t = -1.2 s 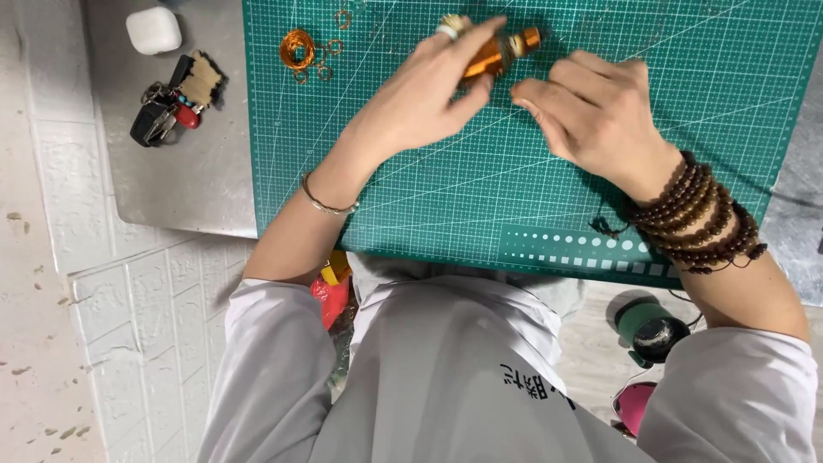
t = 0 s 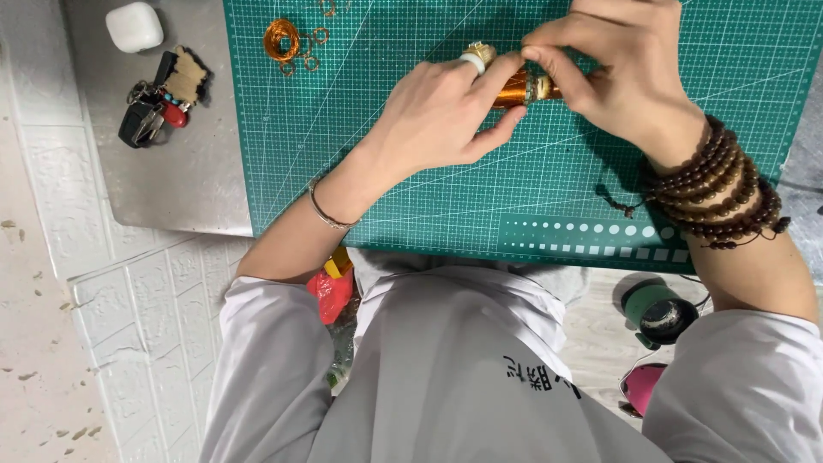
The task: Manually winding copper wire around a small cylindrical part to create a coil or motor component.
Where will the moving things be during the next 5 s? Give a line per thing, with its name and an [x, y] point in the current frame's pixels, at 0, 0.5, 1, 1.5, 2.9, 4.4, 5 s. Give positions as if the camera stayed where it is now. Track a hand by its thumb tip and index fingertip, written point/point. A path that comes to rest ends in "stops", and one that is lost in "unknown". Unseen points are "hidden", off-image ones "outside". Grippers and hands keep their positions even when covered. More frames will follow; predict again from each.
copper-wound cylindrical part: [517, 87] [524, 109] [531, 130] [525, 98] [481, 7] outside [470, 5]
left hand: [521, 108]/[511, 60] [523, 124]/[524, 77] [527, 143]/[524, 101] [528, 128]/[518, 72] [478, 21]/[481, 14] [449, 9]/outside [462, 18]/outside
right hand: [524, 47]/[532, 45] [535, 38]/[539, 47] [538, 41]/[544, 44] [540, 58]/[532, 61] [523, 52]/[514, 48] stops

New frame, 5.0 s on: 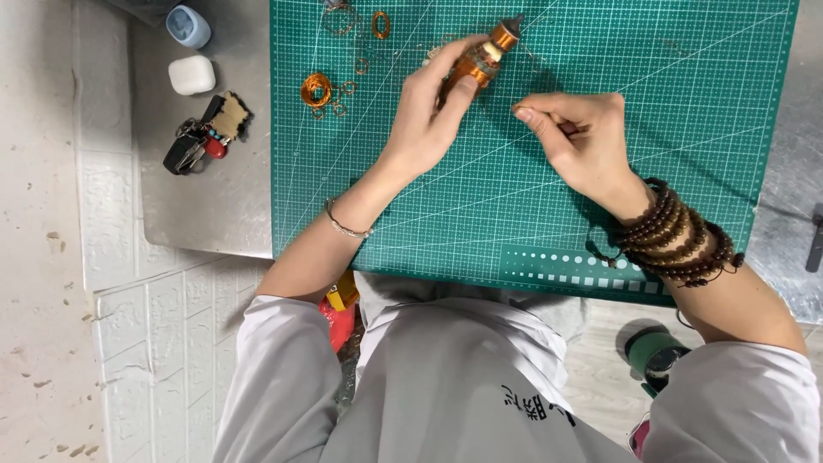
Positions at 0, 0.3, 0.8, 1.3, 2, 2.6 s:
copper-wound cylindrical part: [478, 67] [484, 77] [494, 89] [495, 86] [494, 89] [493, 95]
left hand: [471, 77]/[488, 43] [489, 93]/[490, 60] [506, 107]/[498, 76] [488, 101]/[505, 67] [496, 103]/[506, 70] [481, 106]/[494, 85]

